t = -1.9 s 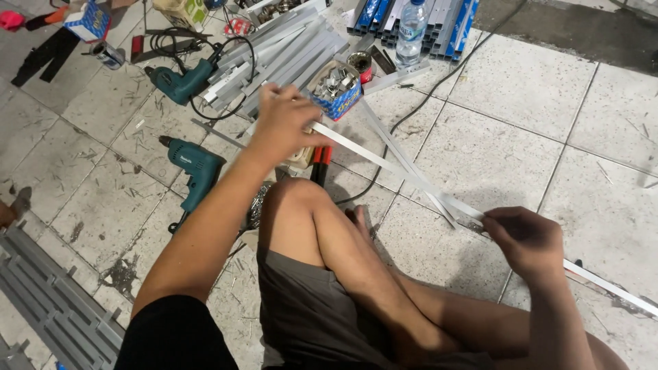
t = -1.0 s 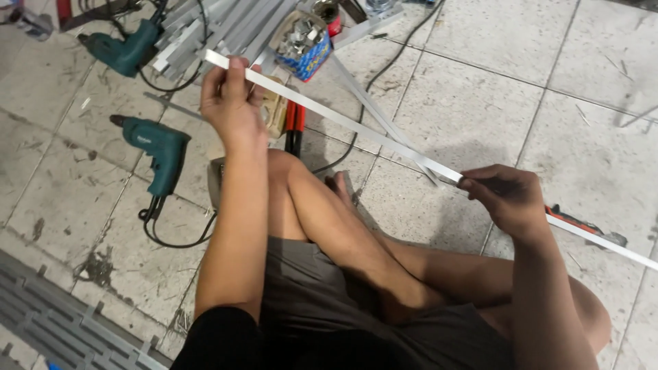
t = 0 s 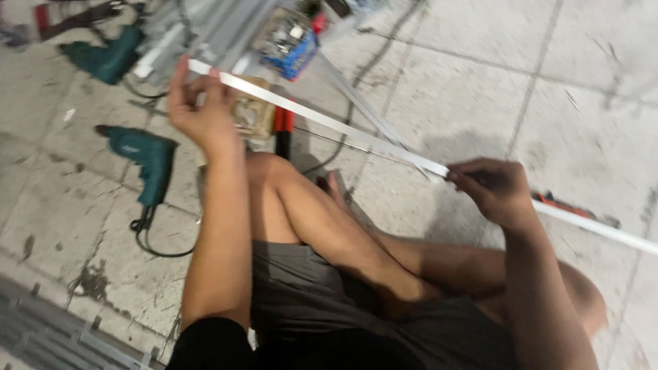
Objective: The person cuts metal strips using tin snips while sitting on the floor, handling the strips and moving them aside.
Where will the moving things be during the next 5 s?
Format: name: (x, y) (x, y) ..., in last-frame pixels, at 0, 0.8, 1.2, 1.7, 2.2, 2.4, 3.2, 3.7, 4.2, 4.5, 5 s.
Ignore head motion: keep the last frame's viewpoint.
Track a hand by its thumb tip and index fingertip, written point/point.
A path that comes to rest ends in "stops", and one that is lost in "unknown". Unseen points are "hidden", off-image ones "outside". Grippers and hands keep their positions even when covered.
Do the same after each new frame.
long metal strip: (447, 172) (436, 173) (440, 172) (450, 170) (446, 171) (447, 171) (452, 172) (451, 174) (424, 183) (443, 197) (483, 202)
short metal strip: (319, 117) (326, 118) (325, 114) (338, 116) (332, 119) (332, 119) (334, 122) (335, 122) (352, 139) (371, 154) (370, 164)
left hand: (214, 72)/(184, 61) (216, 74)/(195, 64) (218, 70)/(195, 59) (224, 77)/(206, 58) (217, 73)/(193, 62) (217, 74)/(199, 63) (218, 77)/(200, 65) (212, 78)/(206, 67) (467, 198)/(470, 158) (465, 193)/(450, 196) (482, 184)/(472, 199)
right hand: (452, 176)/(452, 171) (453, 176)/(453, 166) (455, 174)/(456, 166) (461, 174)/(463, 165) (458, 176)/(458, 168) (460, 177)/(459, 170) (458, 176)/(458, 167) (460, 177)/(461, 170) (469, 179)/(470, 178) (486, 193)/(485, 191) (539, 293)/(585, 227)

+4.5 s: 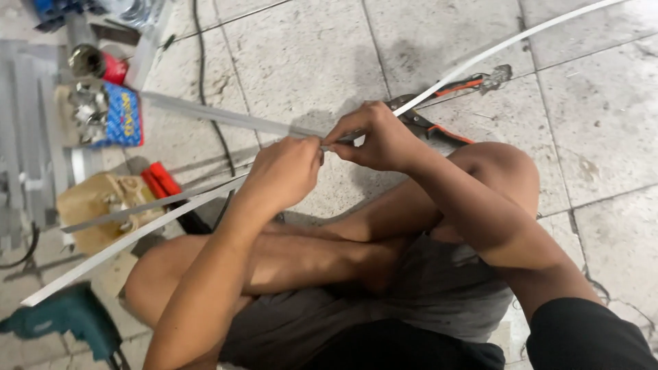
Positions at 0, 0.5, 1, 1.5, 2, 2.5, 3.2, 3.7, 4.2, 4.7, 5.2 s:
orange and black tin snips: (427, 115) (427, 115) (412, 163) (376, 185) (330, 183) (331, 169) (371, 117) (358, 127) (329, 166) stops
long metal strip: (344, 140) (382, 117) (389, 89) (420, 83) (370, 92) (341, 97) (401, 26) (401, 26) (401, 26) (410, 116) (382, 119)
short metal strip: (195, 192) (225, 185) (224, 201) (217, 211) (164, 211) (156, 205) (245, 131) (248, 123) (190, 165) (163, 227) (93, 247)
short metal strip: hidden hidden hidden hidden hidden hidden (237, 136) (252, 142) (214, 144) stops
left hand: (317, 156)/(312, 164) (333, 131)/(336, 149) (329, 126)/(331, 145) (330, 132)/(338, 154) (305, 128)/(322, 138) (293, 132)/(304, 139) (312, 162)/(326, 160) (335, 147)/(337, 136) (368, 193)/(367, 190) (301, 156)/(306, 146) (251, 183)/(242, 150)
right hand: (331, 146)/(324, 147) (456, 176)/(455, 94) (460, 214)/(443, 199) (396, 231)/(404, 213) (354, 218)/(361, 207) (344, 205)/(351, 192) (399, 152)/(411, 101) (396, 166)/(412, 106) (389, 47)/(392, 22) (354, 139)/(353, 139) (356, 142)/(364, 145)

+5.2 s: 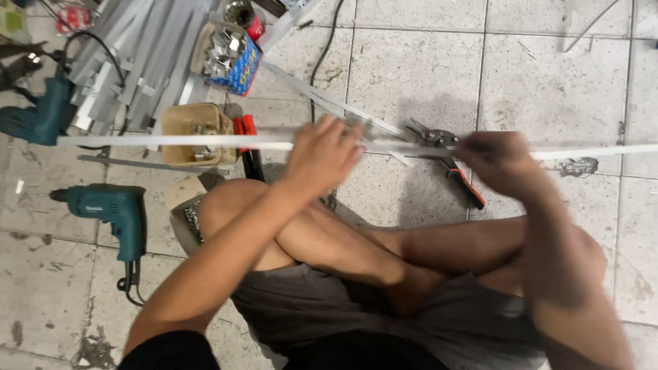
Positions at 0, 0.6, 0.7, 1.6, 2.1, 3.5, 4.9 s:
long metal strip: (463, 152) (408, 150) (409, 151) (391, 148) (392, 146) (403, 146) (400, 147)
short metal strip: (226, 142) (245, 146) (259, 150) (253, 157) (249, 158) (265, 134) (264, 128)
left hand: (364, 146)/(367, 118) (389, 153)/(392, 145) (389, 151)/(393, 142) (354, 159)/(350, 157) (333, 160)/(344, 148) (148, 120)/(114, 119) (147, 117)/(117, 114)
right hand: (457, 152)/(461, 158) (398, 154)/(399, 147) (400, 154)/(400, 145) (383, 168)/(385, 155) (385, 163)/(390, 155) (399, 155)/(403, 145) (394, 146)/(395, 138)

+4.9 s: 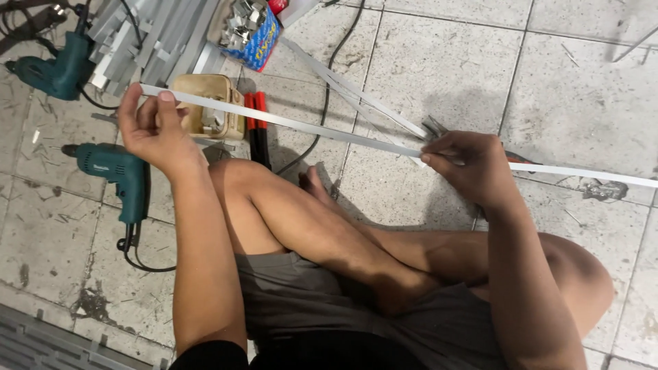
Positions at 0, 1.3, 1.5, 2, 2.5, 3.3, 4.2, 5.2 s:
orange and black tin snips: (478, 164) (478, 164) (478, 164) (478, 164) (478, 164) (458, 233) (435, 217) (501, 195)
long metal strip: (424, 155) (438, 148) (461, 156) (497, 159) (471, 144) (466, 147) (460, 155) (622, 149)
short metal strip: (283, 122) (284, 127) (297, 135) (307, 146) (314, 140) (300, 147) (302, 151) (350, 105)
left hand: (163, 94)/(132, 89) (117, 123)/(40, 172) (352, 166)/(283, 131) (429, 162)/(421, 167) (434, 148)/(420, 164) (432, 149)/(413, 166) (425, 155)/(414, 174) (414, 175)/(412, 188)
right hand: (419, 159)/(422, 150) (428, 151)/(431, 152) (439, 158)/(441, 157) (447, 157)/(446, 157) (456, 224)/(513, 166) (441, 276)/(425, 292) (402, 262)/(411, 265) (529, 228)/(544, 192)

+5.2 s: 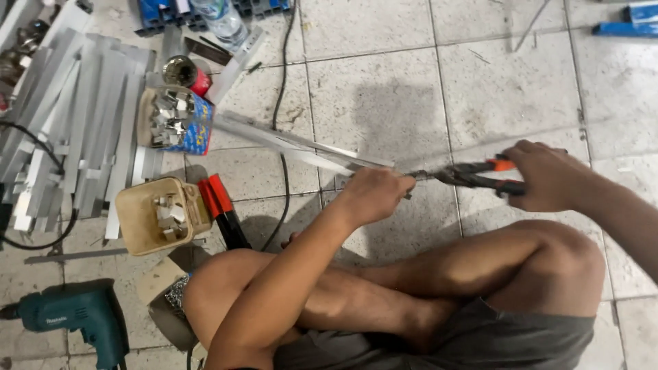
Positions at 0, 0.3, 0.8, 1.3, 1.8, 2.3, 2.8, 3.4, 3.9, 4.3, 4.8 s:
orange and black tin snips: (468, 177) (483, 180) (478, 191) (464, 190) stops
long metal strip: (545, 132) (545, 132) (545, 132) (551, 124) (394, 150) (395, 145) (343, 168) (323, 178) (363, 161) (375, 164) (357, 162)
short metal strip: (308, 144) (299, 139) (297, 142) (296, 144) (207, 205) (242, 196) (249, 184) (257, 186) (256, 181) (252, 181) (276, 163)
short metal strip: (303, 154) (296, 140) (301, 138) (281, 144) stops
left hand: (390, 187)/(392, 199) (385, 170)/(394, 165) (380, 159)/(390, 152) (391, 154)/(396, 149) (346, 163)/(362, 158) (368, 165)/(373, 156) (371, 144)/(356, 170) (371, 163)/(365, 160) (358, 166)/(364, 163) (337, 166)/(350, 176) (314, 156)/(319, 167)
right hand: (501, 197)/(500, 160) (510, 198)/(498, 149) (496, 197)/(490, 155) (497, 141)/(491, 139) (417, 150)/(411, 142) (390, 158)/(385, 156) (388, 161)/(386, 155) (376, 163)/(372, 161) (379, 162)/(377, 157) (382, 168)/(380, 158) (391, 160)/(389, 151)

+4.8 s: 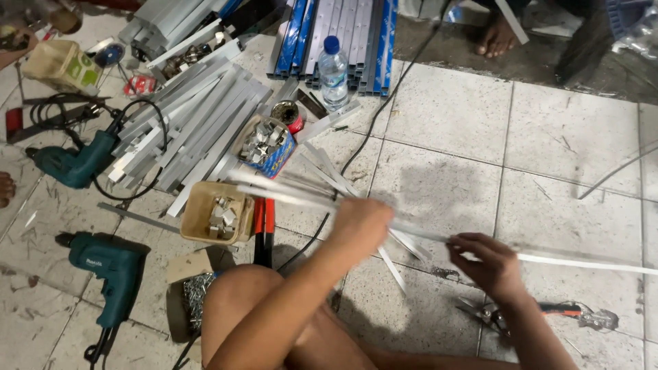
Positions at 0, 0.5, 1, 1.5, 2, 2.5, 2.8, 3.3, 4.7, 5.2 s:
long metal strip: (458, 244) (472, 221) (445, 220) (444, 218) (443, 216) (442, 216) (440, 216) (440, 217) (434, 220) (454, 221)
short metal strip: (344, 213) (376, 176) (354, 181) (359, 182) (358, 182) (356, 182) (357, 182) (358, 183) (342, 183) (349, 185)
left hand: (381, 220)/(381, 232) (302, 147)/(257, 115) (314, 157)/(325, 158) (268, 147)/(279, 151) (265, 148)/(276, 152) (265, 149)/(274, 153) (264, 150)/(276, 155) (262, 149)/(278, 156) (261, 152)/(241, 144) (265, 153)/(244, 146)
right hand: (448, 254)/(451, 244) (483, 224)/(487, 225) (461, 229)/(467, 225) (467, 225)/(472, 223) (468, 223)/(473, 219) (471, 221)/(473, 219) (467, 223)/(472, 221) (465, 222)/(470, 220) (455, 227)/(461, 223) (462, 231)/(469, 227)

